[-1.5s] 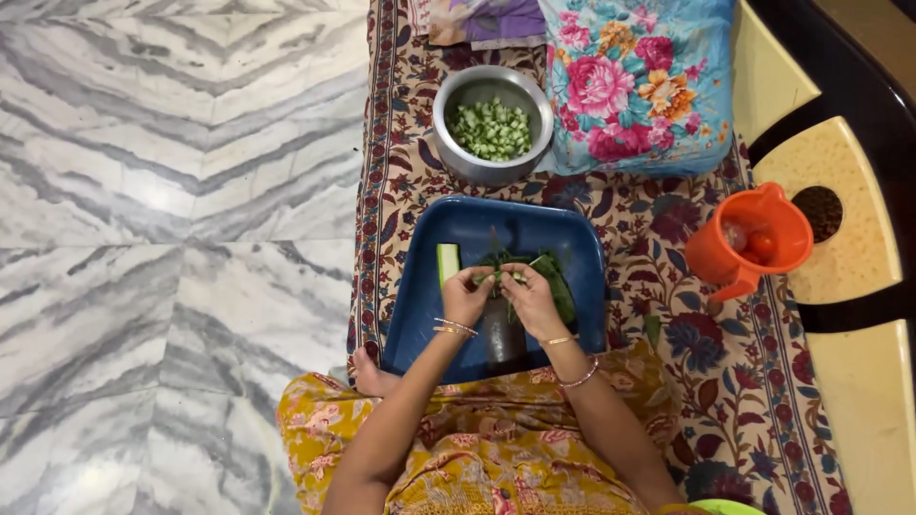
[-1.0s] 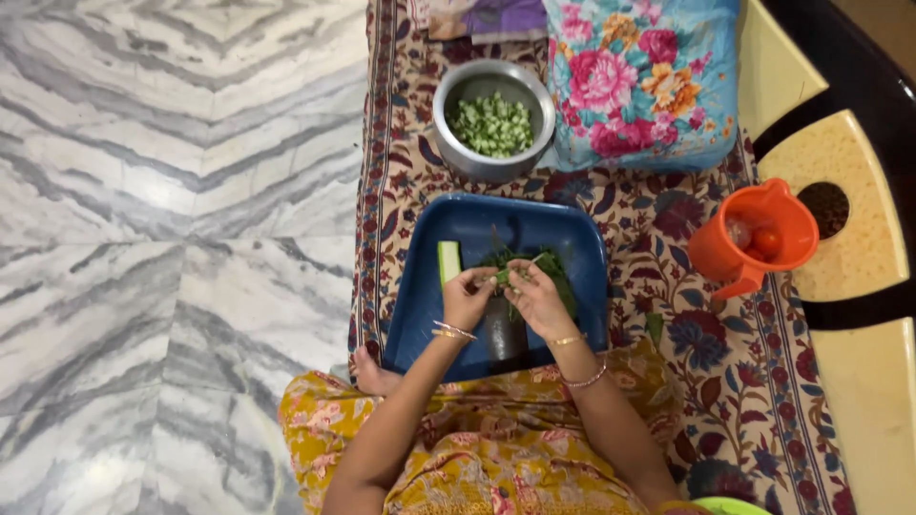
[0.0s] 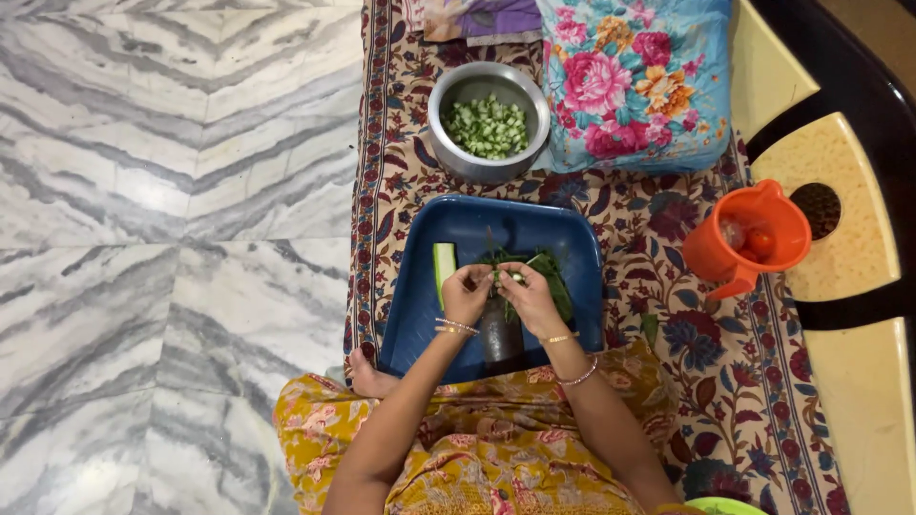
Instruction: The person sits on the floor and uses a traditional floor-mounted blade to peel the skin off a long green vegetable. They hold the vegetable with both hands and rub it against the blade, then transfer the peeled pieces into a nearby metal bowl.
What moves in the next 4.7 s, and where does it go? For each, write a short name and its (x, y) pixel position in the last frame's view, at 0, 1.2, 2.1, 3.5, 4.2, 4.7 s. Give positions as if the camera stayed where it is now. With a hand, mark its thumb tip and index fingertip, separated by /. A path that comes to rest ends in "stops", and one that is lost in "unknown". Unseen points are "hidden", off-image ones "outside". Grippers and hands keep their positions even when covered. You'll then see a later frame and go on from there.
small green gourd pieces: (499, 278) (520, 315) hidden hidden hidden hidden
long green gourd section: (445, 267) (445, 267) (460, 285) (491, 290) (488, 282) (484, 263)
left hand: (490, 276)/(487, 272) (508, 309)/(512, 301) (469, 288)/(449, 259) (493, 273)/(486, 258) (494, 301)/(494, 289) (492, 277)/(495, 276)
right hand: (503, 274)/(500, 269) (525, 286)/(518, 287) (562, 252)/(555, 255) (501, 268)/(498, 260) (504, 298)/(499, 284) (504, 274)/(497, 266)

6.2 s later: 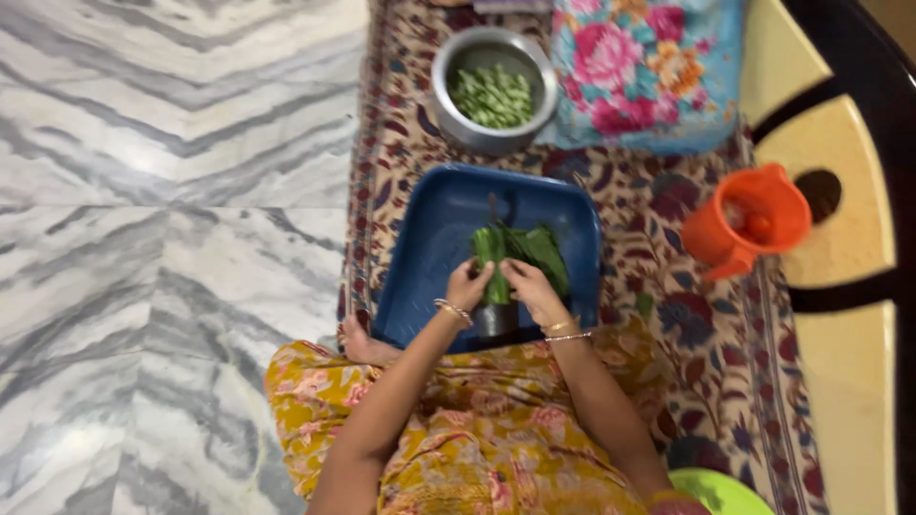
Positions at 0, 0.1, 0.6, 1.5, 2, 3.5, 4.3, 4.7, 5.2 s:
long green gourd section: (492, 263) (501, 260) (497, 247) (519, 250) (509, 266) (480, 261) (482, 263) (482, 259) (481, 268)
left hand: (499, 267)/(496, 264) (497, 280)/(496, 275) (501, 267)/(499, 259) (479, 259)/(468, 245) (508, 275)/(504, 253) (473, 270)/(464, 254) (480, 276)/(471, 258) (479, 270)/(470, 255) (480, 279)/(470, 262)
right hand: (505, 267)/(503, 264) (507, 275)/(502, 269) (507, 260)/(503, 255) (515, 271)/(515, 255) (523, 267)/(519, 246) (516, 250)/(512, 244) (527, 247)/(516, 239) (516, 249)/(514, 243) (541, 248)/(522, 247)

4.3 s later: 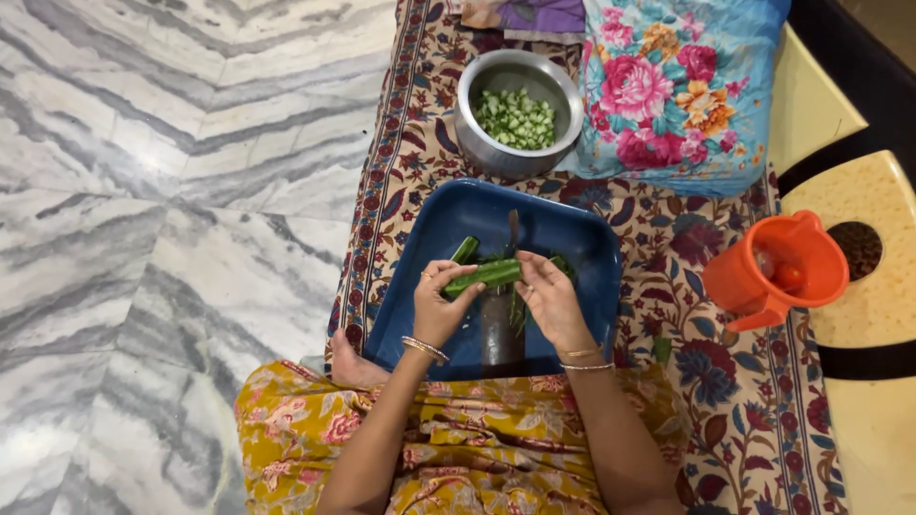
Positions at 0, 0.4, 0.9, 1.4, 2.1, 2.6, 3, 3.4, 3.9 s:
long green gourd section: (484, 278) (483, 274) (481, 283) (482, 277) (446, 280) (444, 289) stops
left hand: (481, 291)/(473, 270) (479, 284)/(471, 267) (480, 293)/(472, 275) (483, 289)/(475, 271) (449, 283)/(438, 271) (446, 292)/(435, 281) stops
right hand: (533, 264)/(521, 256) (520, 267)/(517, 261) (547, 267)/(527, 264) (519, 273)/(517, 263) (475, 348)/(478, 338) (482, 350)/(480, 342) (486, 344)/(489, 339) (491, 337)/(501, 334) (499, 353)/(503, 345)

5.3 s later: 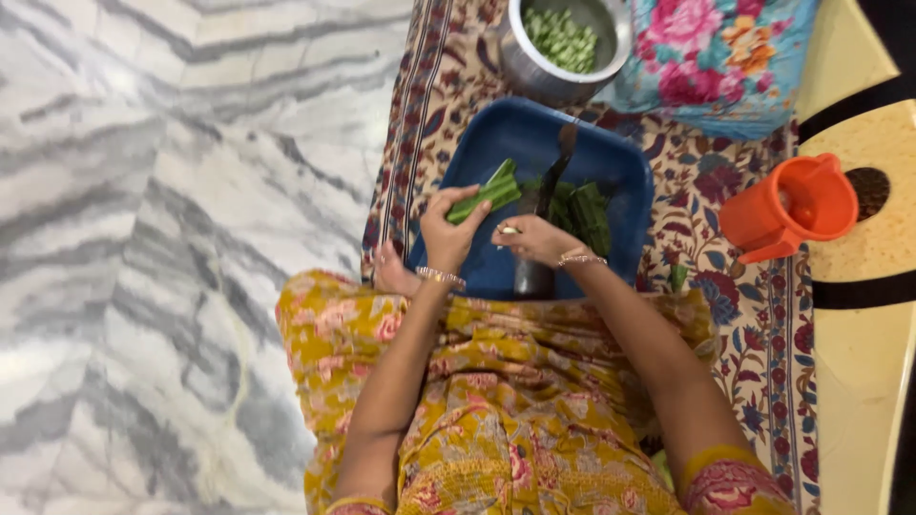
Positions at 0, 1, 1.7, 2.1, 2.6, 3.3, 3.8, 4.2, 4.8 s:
long green gourd section: (482, 199) (517, 221) (513, 220) (512, 219) (507, 224) (508, 211) (461, 286) (472, 276) (526, 224)
left hand: (485, 204)/(474, 191) (518, 229)/(510, 211) (518, 226)/(511, 209) (518, 225)/(512, 208) (514, 227)/(506, 214) (512, 212)/(504, 199) (465, 288)/(454, 280) (477, 278)/(468, 269) (532, 230)/(525, 214)
right hand: (499, 248)/(499, 240) (560, 213)/(557, 197) (541, 222)/(541, 211) (540, 224)/(540, 213) (534, 227)/(531, 218) (535, 213)/(531, 208) (493, 293)/(497, 284) (493, 298)/(493, 291) (556, 223)/(551, 209)

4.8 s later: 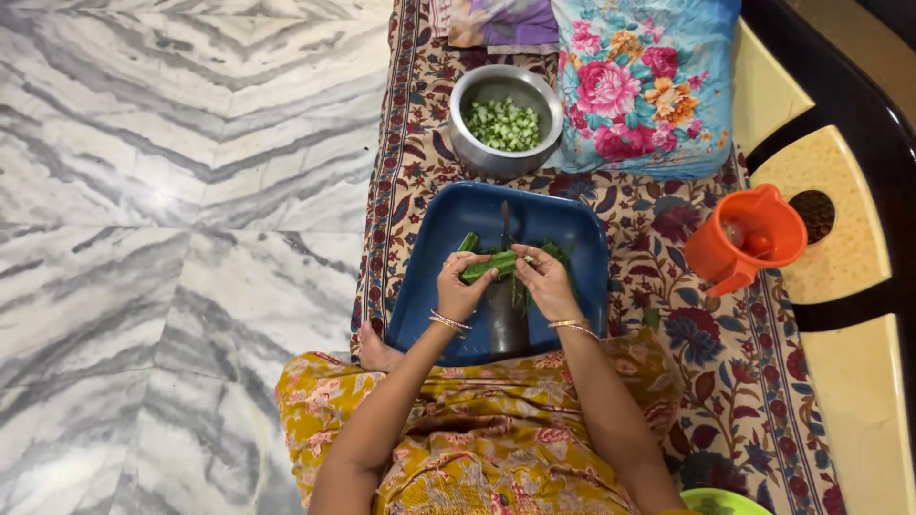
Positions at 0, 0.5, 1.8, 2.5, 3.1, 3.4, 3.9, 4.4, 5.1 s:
right hand: (521, 262)/(515, 249) (515, 257)/(512, 248) (510, 258)/(506, 251) (514, 263)/(512, 253) (526, 261)/(518, 250) (514, 264)/(513, 252) (521, 263)/(514, 252) (517, 264)/(513, 253) (563, 171)/(551, 167)

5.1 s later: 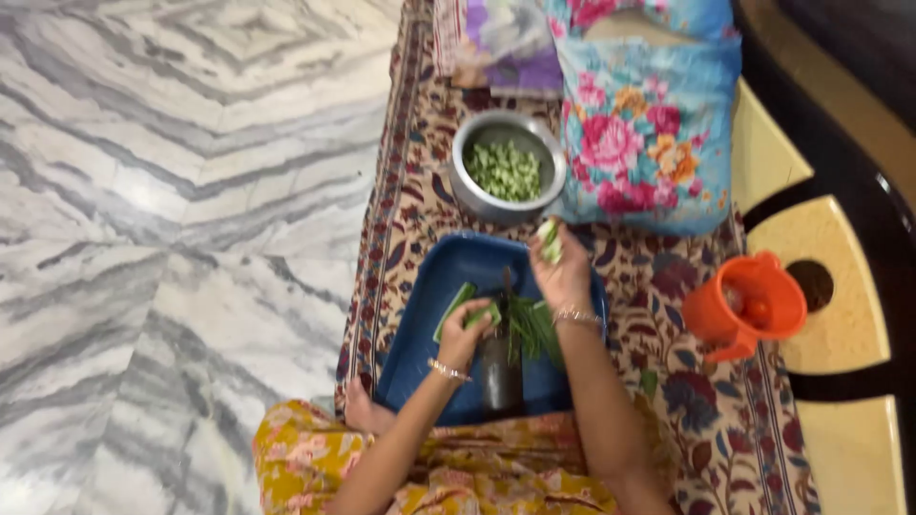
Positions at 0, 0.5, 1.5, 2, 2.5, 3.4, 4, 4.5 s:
long green gourd section: (484, 315) (486, 324) (489, 296) (483, 298) (493, 298) (495, 298) (497, 307) (493, 297)
left hand: (489, 316)/(488, 303) (496, 328)/(491, 311) (496, 299)/(494, 286) (494, 301)/(489, 286) (502, 301)/(499, 287) (498, 301)/(496, 288) (499, 307)/(495, 291) (496, 296)/(491, 288)
right hand: (564, 225)/(552, 219) (570, 199)/(560, 193) (508, 295)/(507, 285) (523, 289)/(515, 275) (513, 297)/(510, 285) (512, 298)/(509, 288) (520, 299)/(512, 291) (510, 293)/(508, 285)

